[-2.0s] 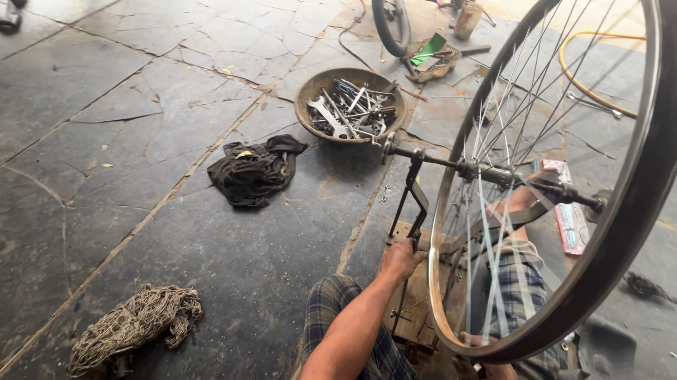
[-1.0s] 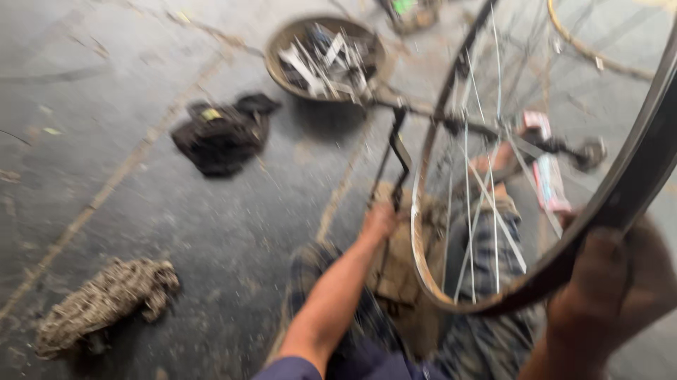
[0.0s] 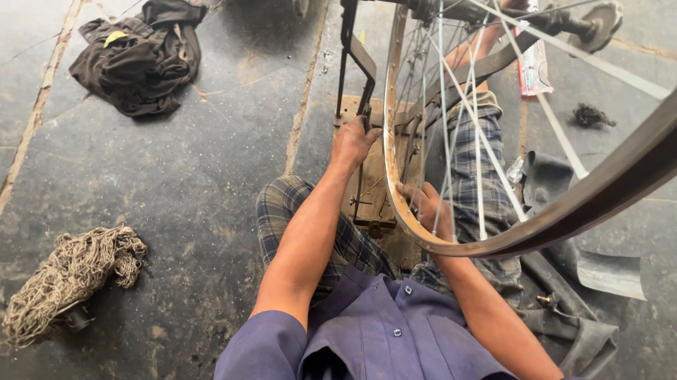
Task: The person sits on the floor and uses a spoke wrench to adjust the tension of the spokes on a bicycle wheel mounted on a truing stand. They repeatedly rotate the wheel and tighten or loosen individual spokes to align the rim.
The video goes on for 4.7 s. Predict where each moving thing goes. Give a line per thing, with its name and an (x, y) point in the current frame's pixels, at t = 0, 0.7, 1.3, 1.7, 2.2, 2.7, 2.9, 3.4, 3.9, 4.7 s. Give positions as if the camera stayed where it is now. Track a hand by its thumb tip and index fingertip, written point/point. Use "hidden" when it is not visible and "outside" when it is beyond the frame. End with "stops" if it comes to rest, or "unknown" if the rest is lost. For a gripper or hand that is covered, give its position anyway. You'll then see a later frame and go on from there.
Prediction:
spoked bicycle wheel: (502, 74) (491, 95) (470, 109) (477, 89) (381, 6) outside (357, 2) (425, 37) (428, 32) (439, 39)
small round metal spoke wrench: hidden (434, 234) (481, 260) (430, 229) (400, 212) hidden hidden hidden hidden hidden
left hand: (381, 130)/(366, 125) (381, 132)/(367, 128) (379, 135)/(365, 135) (377, 126)/(368, 124) (356, 163)/(358, 152) (344, 155)/(352, 153) (349, 148)/(358, 147) (384, 161)/(386, 145) (388, 160)/(388, 142) (395, 165)/(393, 146)
right hand: (404, 202)/(400, 183) (414, 233)/(420, 220) (508, 253)/(503, 221) (440, 189)/(438, 183) (399, 203)/(394, 195) (386, 166)/(378, 160) (381, 168)/(375, 163) (386, 194)/(389, 171) (394, 185)/(390, 173) (398, 191)/(395, 187)

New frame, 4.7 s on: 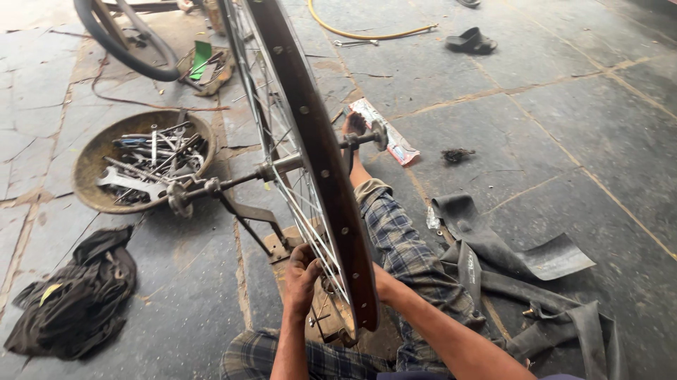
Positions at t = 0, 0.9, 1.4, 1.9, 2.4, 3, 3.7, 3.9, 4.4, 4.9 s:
spoked bicycle wheel: (301, 160) (296, 163) (292, 164) (314, 156) (316, 158) (305, 159) (299, 158) (287, 159) (292, 159) (297, 163)
left hand: (321, 260)/(317, 245) (318, 260)/(315, 244) (319, 263)/(312, 248) (328, 262)/(326, 259) (333, 267)/(312, 245) (327, 270)/(310, 244) (322, 266)/(309, 249) (328, 274)/(312, 251) (326, 267)/(312, 247) (326, 266)/(313, 248)
right hand: (336, 279)/(335, 277) (325, 302)/(324, 272) (339, 278)/(334, 278) (342, 266)/(334, 268) (329, 300)/(327, 267) (326, 304)/(321, 266) (343, 259)/(337, 248) (344, 256)/(342, 255) (339, 275)/(330, 269) (332, 293)/(329, 270)

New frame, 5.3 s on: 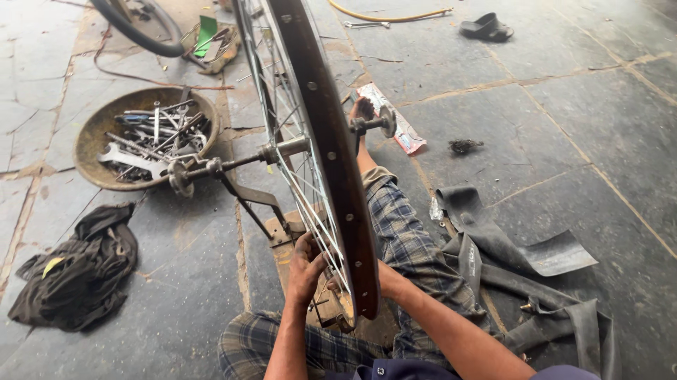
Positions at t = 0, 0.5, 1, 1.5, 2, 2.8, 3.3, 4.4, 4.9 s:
spoked bicycle wheel: (305, 142) (318, 132) (362, 188) (347, 136) (340, 125) (338, 122) (336, 122) (357, 146) (366, 172)
small round metal spoke wrench: hidden hidden (333, 271) (326, 273) (336, 268) (347, 261) (342, 261) (343, 263) (347, 251)
left hand: (327, 253)/(318, 230) (328, 246)/(316, 225) (327, 249)/(323, 230) (328, 248)/(326, 230) (326, 242)/(323, 232) (338, 245)/(329, 244) (333, 244)/(327, 235) (329, 242)/(325, 232) (309, 232)/(307, 227)
right hand: (330, 282)/(328, 265) (329, 270)/(325, 254) (335, 263)/(327, 256) (324, 285)/(316, 263) (333, 264)/(323, 260) (345, 246)/(339, 246) (336, 260)/(333, 253) (344, 270)/(345, 256) (343, 247)/(341, 241)

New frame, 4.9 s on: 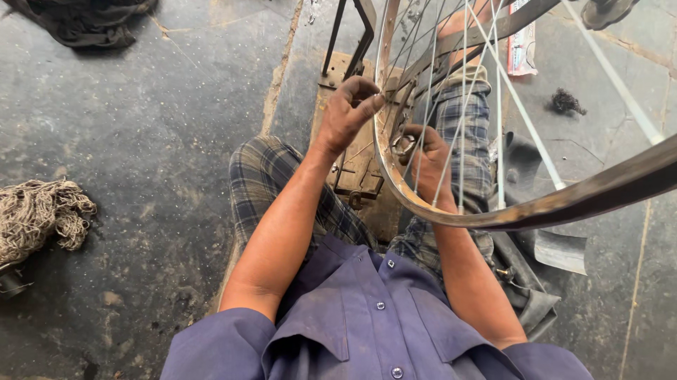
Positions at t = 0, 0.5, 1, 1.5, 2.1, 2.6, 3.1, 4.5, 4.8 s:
spoked bicycle wheel: (497, 69) outside outside outside outside outside outside (489, 62) (491, 60)
small round metal spoke wrench: (404, 146) (400, 154) (407, 156) (409, 153) (405, 157) (402, 161) (397, 155) (390, 144) (385, 146)
left hand: (384, 103)/(378, 96) (391, 116)/(388, 105) (389, 116)/(390, 117) (391, 116)/(389, 117) (389, 119)/(390, 117) (390, 120)/(391, 119) (393, 121)/(393, 118) (385, 97)/(387, 102) (388, 102)/(388, 104)
right hand: (404, 139)/(403, 132) (401, 159)/(389, 137) (423, 152)/(395, 140) (415, 151)/(402, 136) (408, 149)/(397, 143) (409, 173)/(392, 148) (388, 154)/(399, 153) (389, 137)/(388, 131) (398, 161)/(379, 129)

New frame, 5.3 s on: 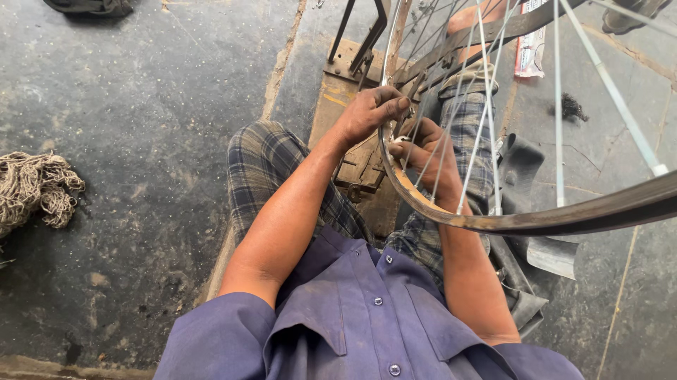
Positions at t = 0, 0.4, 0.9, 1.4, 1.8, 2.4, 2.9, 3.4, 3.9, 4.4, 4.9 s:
spoked bicycle wheel: (502, 74) (499, 73) (498, 77) (461, 42) outside outside outside outside (397, 11) outside outside
small round metal spoke wrench: (401, 141) (404, 144) (412, 165) (419, 161) (424, 158) (433, 154) hidden hidden hidden hidden hidden
left hand: (406, 104)/(403, 109) (409, 108)/(401, 100) (402, 100)/(395, 86) (379, 98)/(384, 81) (344, 96)/(351, 99) (348, 91)/(349, 85) outside outside outside (341, 120)/(335, 76) (357, 179)/(357, 158)
right hand: (394, 146)/(401, 135) (413, 145)/(415, 139) (406, 156)/(405, 148) (415, 171)/(392, 152) (385, 168)/(390, 154) (437, 149)/(428, 146) (573, 181)/(530, 147) (381, 202)/(387, 183) (349, 219)/(352, 206) (349, 214)/(350, 201) (348, 215)/(353, 206)

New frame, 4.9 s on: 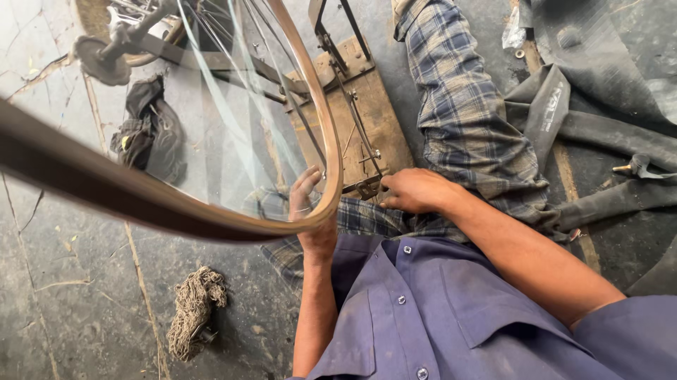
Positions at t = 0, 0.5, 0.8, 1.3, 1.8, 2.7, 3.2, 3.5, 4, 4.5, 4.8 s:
spoked bicycle wheel: (201, 84) (200, 83) (193, 91) (195, 87) (197, 83) (196, 83) (195, 78) (199, 79) (194, 78) (190, 66) (194, 75)
left hand: (334, 189)/(319, 175) (336, 187)/(322, 169) (346, 184)/(325, 164) (344, 180)/(331, 160) (351, 183)/(333, 163) (346, 184)/(322, 160) (367, 201)/(326, 170) (338, 180)/(314, 152) (349, 179)/(325, 162) (333, 238)/(295, 219) (352, 184)/(310, 154)
right hand: (383, 207)/(391, 192) (363, 141)/(375, 118) (329, 97)/(347, 84) (335, 97)/(350, 94) stops

